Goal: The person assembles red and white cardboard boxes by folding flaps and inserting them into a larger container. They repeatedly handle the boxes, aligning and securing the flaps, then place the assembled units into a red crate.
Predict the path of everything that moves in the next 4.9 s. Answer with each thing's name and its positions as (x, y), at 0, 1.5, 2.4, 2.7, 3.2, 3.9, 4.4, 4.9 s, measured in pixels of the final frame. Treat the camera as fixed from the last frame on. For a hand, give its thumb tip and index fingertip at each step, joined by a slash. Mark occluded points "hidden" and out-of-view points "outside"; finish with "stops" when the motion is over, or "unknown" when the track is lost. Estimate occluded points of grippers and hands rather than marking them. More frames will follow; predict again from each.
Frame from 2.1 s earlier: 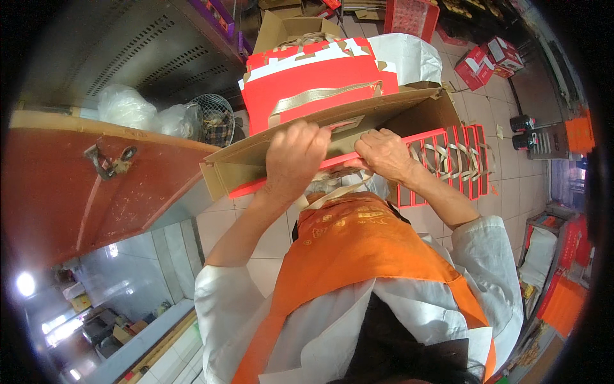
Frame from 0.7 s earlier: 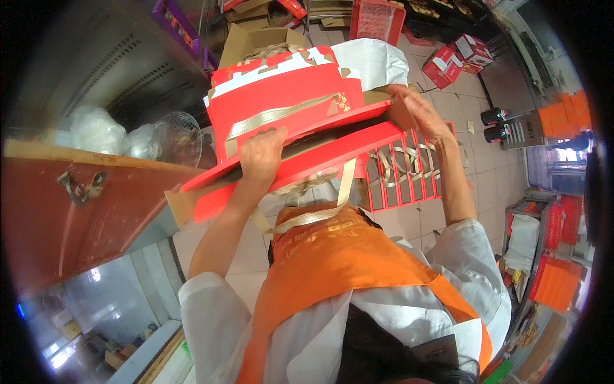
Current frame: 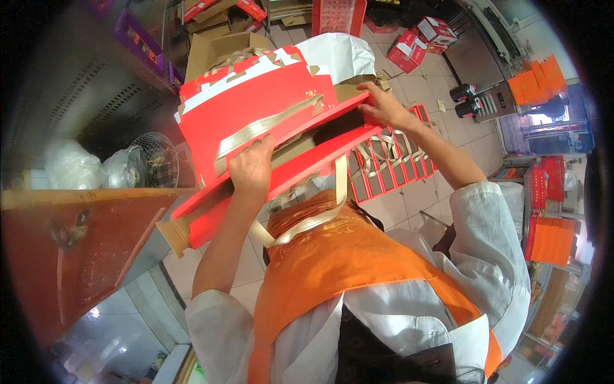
red gift box sleeve with ribbon handles: (293, 158) (221, 173) (211, 164) (209, 159) (199, 163) (199, 107) (184, 94) (266, 89)
left hand: (261, 149)/(263, 148) (244, 151)/(238, 133) (154, 210)/(148, 201) (146, 199)/(141, 194) (156, 222)/(161, 219) (193, 189)/(169, 167) (171, 126)/(173, 124) (349, 143)/(347, 132)
right hand: (363, 107)/(359, 92) (260, 138)/(244, 114) (240, 128)/(233, 121) (233, 129)/(230, 120) (227, 130)/(221, 122) (241, 160)/(238, 141) (254, 161)/(258, 155) (452, 262)/(455, 269)

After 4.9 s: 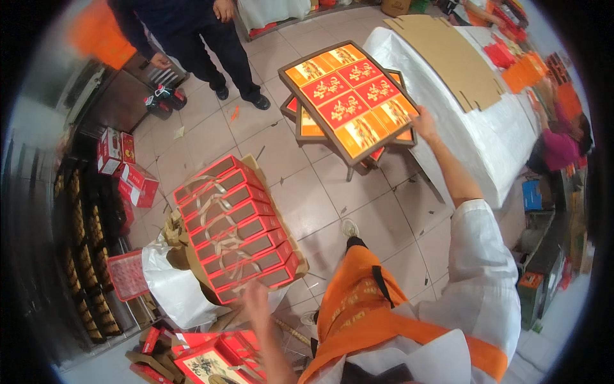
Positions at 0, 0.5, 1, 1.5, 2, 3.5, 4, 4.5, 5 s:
red gift box sleeve with ribbon handles: (219, 363) (219, 363) (219, 363) (219, 363) (219, 363) (306, 48) (293, 95) (297, 93) (294, 79)
brown tray of red and orange mooncake boxes: (349, 99) (347, 88) (337, 49) (312, 57) (315, 31) (359, 46) (357, 53) (357, 58) (363, 62)
left hand: (263, 290)/(253, 282) (338, 144)/(331, 157) (331, 108)/(317, 126) (362, 82)/(354, 89) (367, 42)/(363, 48) (319, 46)/(318, 58) (244, 82)/(236, 100) (244, 85)/(230, 102) (244, 75)/(228, 87)
right hand: (407, 115)/(416, 107) (395, 91)/(394, 99) (353, 36)/(347, 40) (282, 27)/(268, 30) (345, 35)/(342, 44) (386, 46)/(381, 53) (395, 48)/(388, 55) (397, 49)/(393, 56) (379, 15)/(384, 22)

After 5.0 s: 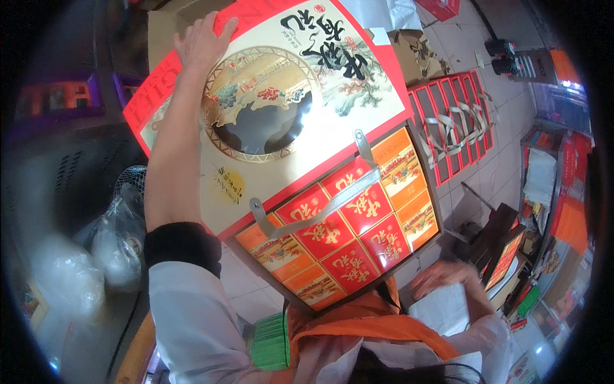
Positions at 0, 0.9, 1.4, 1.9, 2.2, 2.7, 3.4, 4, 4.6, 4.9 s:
red gift box sleeve with ribbon handles: (269, 106) (243, 124) (233, 130) (237, 134) (262, 180) (213, 317) (235, 320) hidden (486, 329) (546, 200)
brown tray of red and orange mooncake boxes: (331, 216) (331, 216) (331, 216) (331, 216) (331, 216) (282, 279) (259, 315) hidden (488, 266) (529, 189)
left hand: (236, 24)/(213, 12) (179, 204)/(189, 189) (183, 207)/(189, 197) (188, 214)/(198, 204) (237, 267)/(248, 259) (191, 325)/(180, 299) (158, 311)/(147, 274) unknown
right hand: (419, 276)/(409, 274) (379, 62)/(376, 61) (384, 62)/(375, 70) (396, 92)/(383, 98) (416, 142)/(404, 139) (536, 164)/(481, 126) (331, 357)/(291, 327) unknown

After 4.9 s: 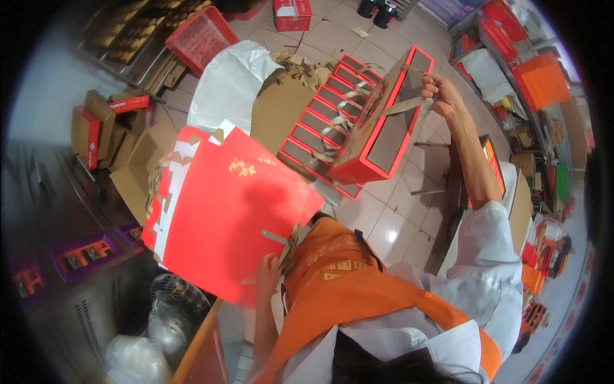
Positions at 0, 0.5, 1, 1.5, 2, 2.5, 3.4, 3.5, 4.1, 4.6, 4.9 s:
red gift box sleeve with ribbon handles: (384, 120) (350, 60) (341, 66) (342, 68) (331, 73) stops
brown tray of red and orange mooncake boxes: (398, 117) (361, 60) (351, 64) (356, 62) (347, 55) stops
red gift box sleeve with ribbon handles: (240, 219) (240, 219) (240, 219) (240, 219) (240, 219) (235, 225) (165, 211) (179, 211) (210, 240) (183, 295) (185, 295)
left hand: (275, 259)/(273, 255) (296, 270)/(295, 268) (300, 270)/(298, 270) (300, 272)/(298, 270) (260, 284)/(252, 286) (222, 280)/(219, 284) (257, 262)/(216, 255) (187, 279)/(150, 285) (147, 295)/(137, 288) (165, 336)/(142, 352) (172, 311)/(162, 319)
right hand: (426, 73)/(429, 76) (378, 31)/(378, 32) (364, 29)/(366, 31) (367, 31)/(365, 37) (329, 108)/(328, 104) (267, 159)/(270, 153) (253, 182)/(243, 156) (293, 167)/(281, 140) (282, 149)/(322, 84) (246, 219)/(197, 183) (233, 211)/(182, 179)

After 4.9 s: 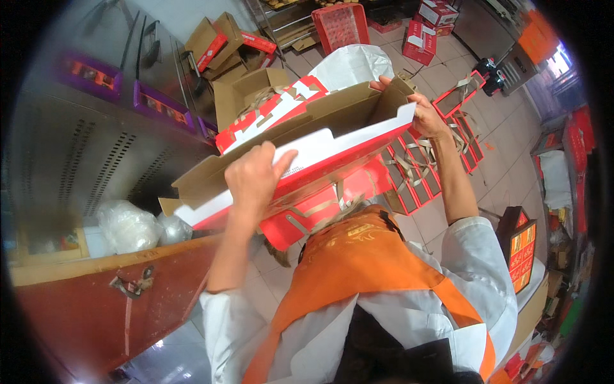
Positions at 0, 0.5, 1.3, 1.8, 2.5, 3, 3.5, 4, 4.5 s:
red gift box sleeve with ribbon handles: (302, 158) (298, 159) (291, 165) (291, 163) (295, 174) (296, 168) (302, 180) (268, 94) (306, 148)
left hand: (292, 156)/(268, 162) (288, 153)/(263, 175) (196, 208)/(180, 193) (207, 208)/(189, 191) (211, 217)/(207, 199) (219, 205)/(211, 178) (188, 210)/(200, 205) (182, 214)/(182, 198) (225, 192)/(208, 181)
right hand: (403, 109)/(380, 77) (380, 96)/(362, 73) (376, 103)/(360, 62) (374, 103)/(359, 63) (370, 117)/(356, 101) (366, 117)/(347, 95) (389, 98)/(377, 102) (427, 83)/(405, 73) (399, 120)/(395, 120)

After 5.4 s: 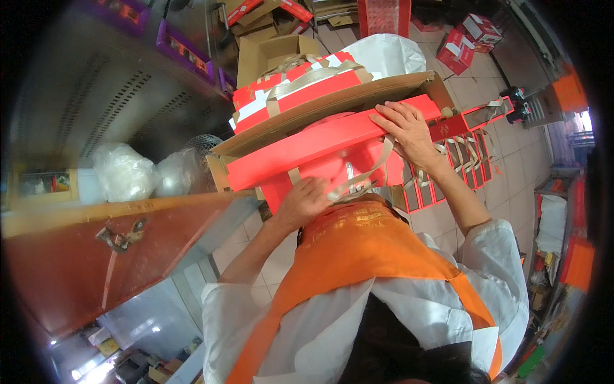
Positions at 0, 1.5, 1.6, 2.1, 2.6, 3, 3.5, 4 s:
left hand: (325, 198)/(322, 194) (335, 124)/(324, 101) (333, 123)/(317, 108) (330, 114)/(318, 109) (341, 120)/(329, 114) stops
right hand: (384, 139)/(379, 114) (358, 148)/(365, 135) (358, 150)/(366, 137) (448, 80)/(448, 69) (419, 103)/(417, 84) (421, 93)/(421, 86) (422, 113)/(414, 96) (427, 76)/(433, 58)

